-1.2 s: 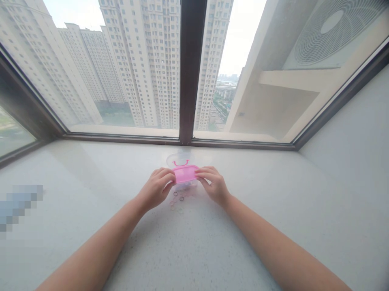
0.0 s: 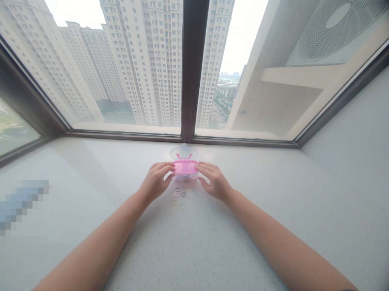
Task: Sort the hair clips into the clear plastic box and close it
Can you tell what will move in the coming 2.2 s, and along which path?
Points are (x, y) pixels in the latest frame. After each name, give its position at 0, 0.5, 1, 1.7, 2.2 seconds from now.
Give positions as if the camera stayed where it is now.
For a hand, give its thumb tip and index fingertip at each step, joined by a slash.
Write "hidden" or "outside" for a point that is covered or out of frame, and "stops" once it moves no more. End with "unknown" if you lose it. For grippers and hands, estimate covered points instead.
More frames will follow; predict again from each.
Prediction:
left hand: (173, 174)/(176, 172) (176, 196)/(176, 198) (170, 202)/(172, 207) (177, 195)/(178, 195) (178, 194)/(175, 193)
right hand: (201, 178)/(193, 167) (193, 191)/(186, 187) (190, 191)/(188, 192) (192, 191)/(188, 190) (193, 187)/(192, 189)

